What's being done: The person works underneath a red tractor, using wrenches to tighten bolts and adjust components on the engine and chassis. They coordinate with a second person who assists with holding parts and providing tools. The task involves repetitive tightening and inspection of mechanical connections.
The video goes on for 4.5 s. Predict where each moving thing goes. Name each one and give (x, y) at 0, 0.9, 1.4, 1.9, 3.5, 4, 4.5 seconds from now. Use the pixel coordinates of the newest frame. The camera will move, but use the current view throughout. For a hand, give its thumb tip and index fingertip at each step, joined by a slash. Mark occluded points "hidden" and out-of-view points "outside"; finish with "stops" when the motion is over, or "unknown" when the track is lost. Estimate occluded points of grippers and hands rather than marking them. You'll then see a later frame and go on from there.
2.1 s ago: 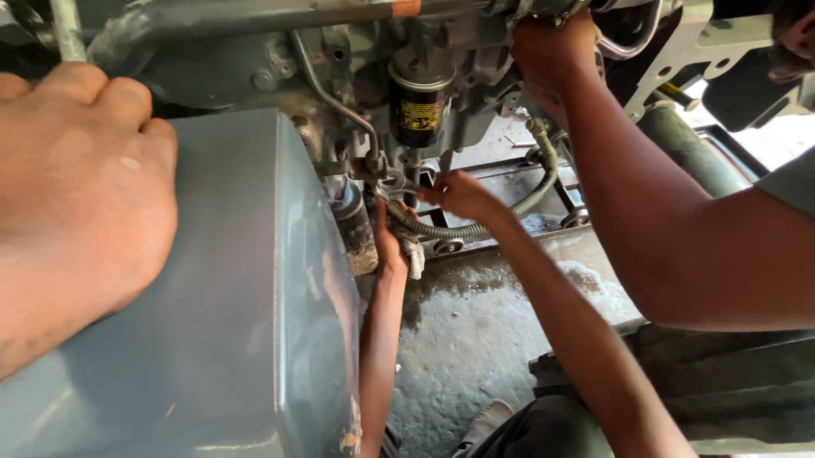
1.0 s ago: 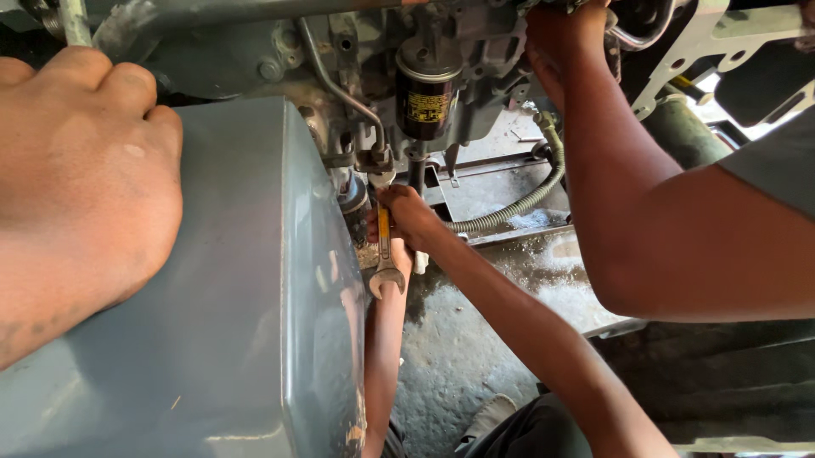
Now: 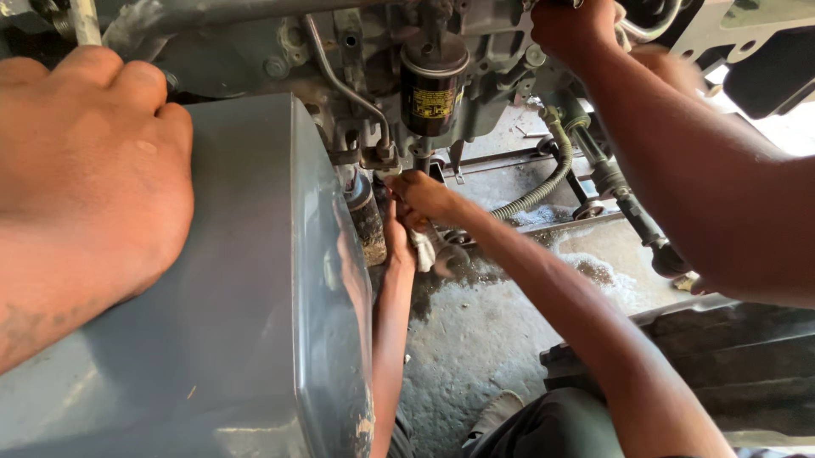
double open-ended wrench: (418, 216) (423, 215) (417, 198) (426, 187) (423, 164) (443, 177) (445, 194)
dirty white rag: (423, 249) (423, 242) (397, 219) (403, 228) (387, 233) (400, 258) (395, 234)
left hand: (140, 176)/(129, 144) (157, 132)/(150, 109) (369, 155)/(386, 166) (374, 168)/(394, 174) (363, 147)/(376, 149) (87, 147)/(121, 96) (356, 151)/(363, 148)
right hand: (389, 177)/(394, 195) (397, 208)/(406, 211) (435, 227)/(436, 206) (418, 193)/(423, 182) (429, 167)/(444, 167) (448, 187)/(463, 180) (440, 209)/(449, 199)

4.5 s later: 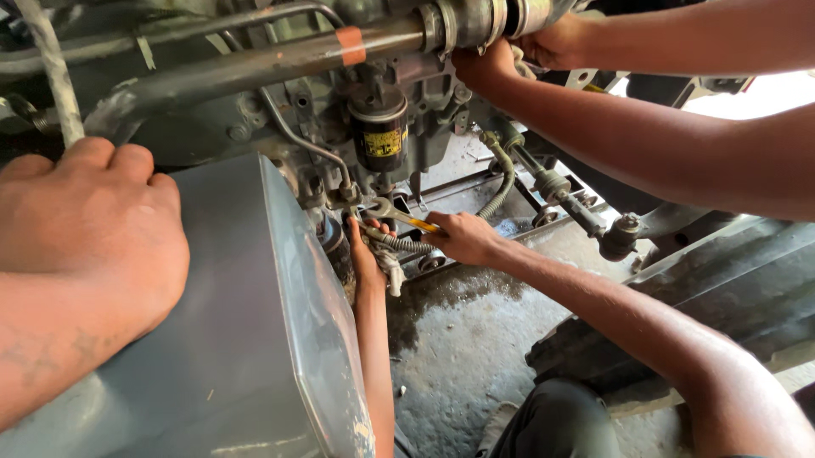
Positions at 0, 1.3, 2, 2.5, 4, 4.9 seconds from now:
double open-ended wrench: (424, 225) (407, 218) (414, 223) (415, 225) (408, 210) (393, 198)
left hand: (338, 210)/(343, 206) (352, 216)/(379, 224) (350, 223)/(377, 231) (350, 232)/(377, 240) (350, 223)/(372, 227) (341, 225)/(367, 231)
right hand: (423, 238)/(429, 228) (416, 230)/(424, 223) (420, 234)/(430, 226) (421, 232)/(429, 228) (413, 216)/(411, 208) (401, 206)/(397, 191)

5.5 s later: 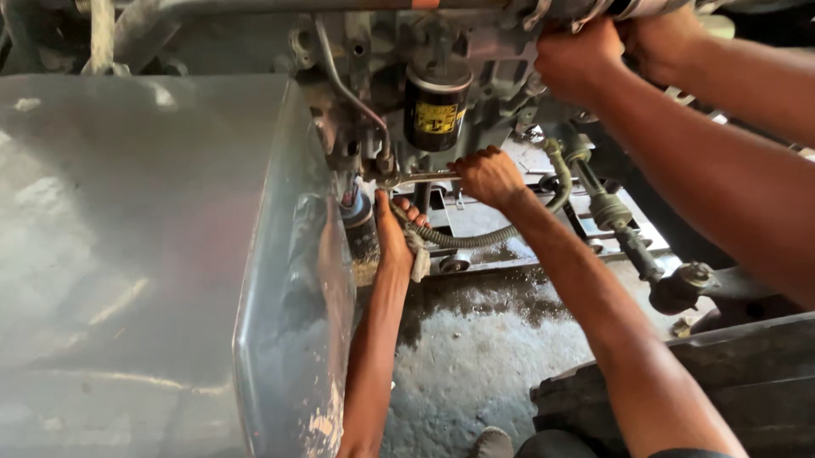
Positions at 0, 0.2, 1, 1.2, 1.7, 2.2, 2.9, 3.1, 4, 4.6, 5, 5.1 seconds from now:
double open-ended wrench: (443, 177) (442, 173) (459, 177) (477, 172) (478, 173) hidden hidden hidden hidden hidden hidden hidden
dirty white rag: (419, 256) (421, 255) (406, 244) (404, 247) hidden hidden hidden hidden outside outside outside outside
left hand: (376, 192)/(403, 209) (376, 192)/(403, 208) (374, 176)/(399, 195) (376, 181)/(398, 195) (445, 258)/(461, 271) unknown
right hand: (455, 166)/(464, 171) (453, 164)/(465, 170) (477, 180)/(485, 175) (490, 172)/(500, 170) (468, 162)/(466, 177) unknown

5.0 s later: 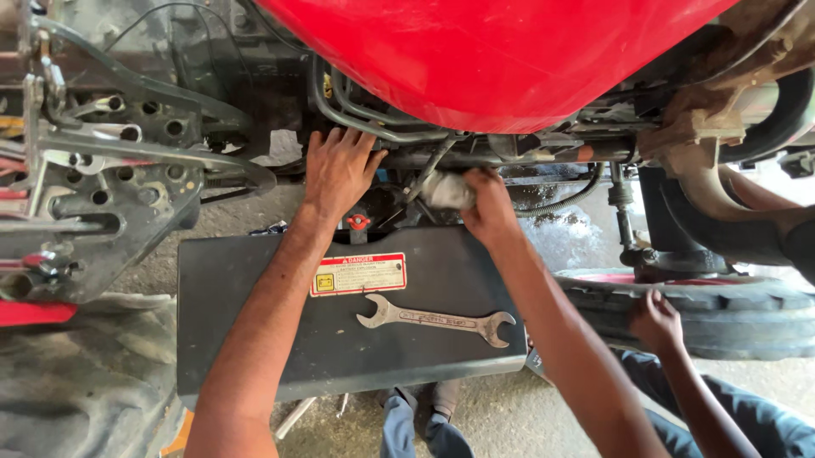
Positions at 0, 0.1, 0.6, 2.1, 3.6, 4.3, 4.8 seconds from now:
dirty white rag: (447, 192) (452, 216) hidden hidden hidden hidden hidden
left hand: (382, 153)/(374, 122) (381, 154)/(373, 122) (380, 156)/(369, 124) (379, 153)/(362, 136) (363, 156)/(363, 144) (364, 154)/(360, 132) (366, 158)/(366, 135)
right hand: (466, 173)/(461, 164) (471, 183)/(467, 172) (490, 175)/(492, 137) (460, 168)/(480, 123) (461, 170)/(482, 122) (461, 169)/(483, 127) (466, 169)/(489, 129)

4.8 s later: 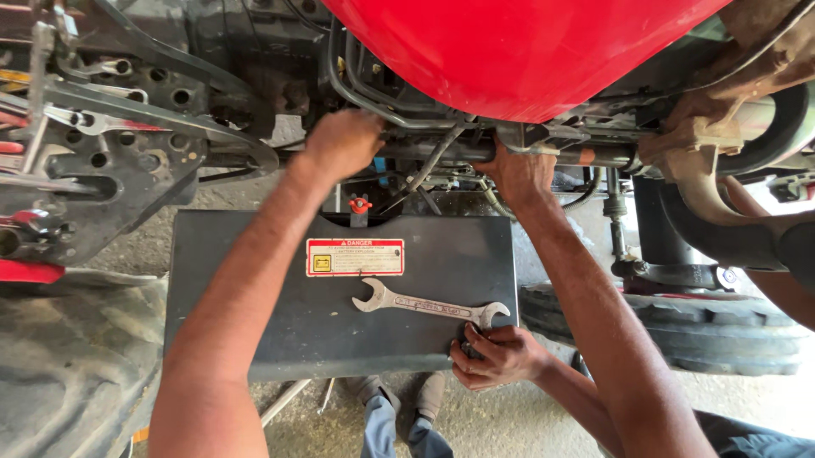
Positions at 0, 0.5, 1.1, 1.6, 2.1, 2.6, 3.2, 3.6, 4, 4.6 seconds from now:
left hand: (378, 144)/(381, 121) (386, 143)/(386, 125) (388, 146)/(380, 125) (382, 143)/(377, 124) (383, 142)/(378, 119) (381, 121)/(385, 111) (373, 131)/(379, 124) (377, 133)/(381, 122) (382, 129)/(385, 122) (386, 133)/(387, 120)
right hand: (473, 168)/(500, 131) (474, 168)/(498, 132) (473, 165)/(497, 135) (474, 167)/(496, 130) (487, 170)/(495, 131) (457, 185)/(443, 170) (440, 187)/(437, 183) (443, 186)/(438, 184) (437, 187)/(440, 179) (428, 185)/(436, 179)

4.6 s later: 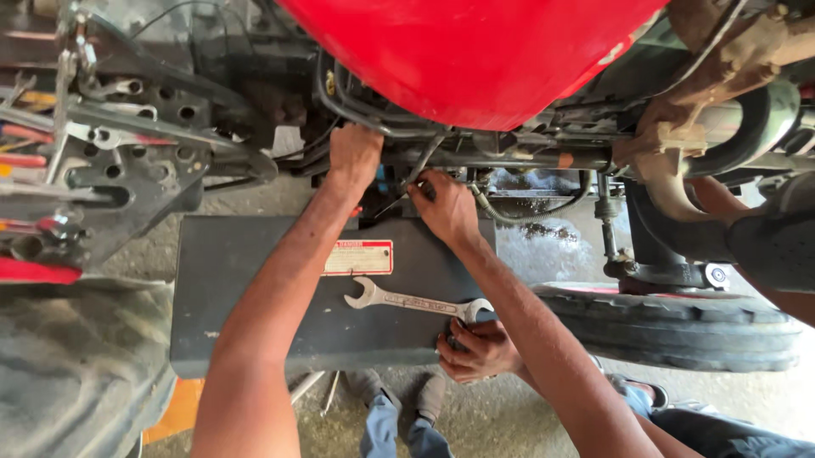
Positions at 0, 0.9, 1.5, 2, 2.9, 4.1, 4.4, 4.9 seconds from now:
left hand: (375, 141)/(376, 129) (373, 145)/(377, 118) (378, 151)/(376, 117) (369, 144)/(369, 118) (368, 141)/(373, 118) (366, 146)/(368, 123) (342, 164)/(344, 147) (295, 138)/(298, 142)
right hand: (411, 187)/(419, 181) (412, 185)/(420, 182) (412, 186)/(420, 183) (410, 184)/(419, 180) (410, 183)/(421, 182) (413, 181)/(421, 180) (439, 166)/(432, 163) (409, 177)/(407, 169)

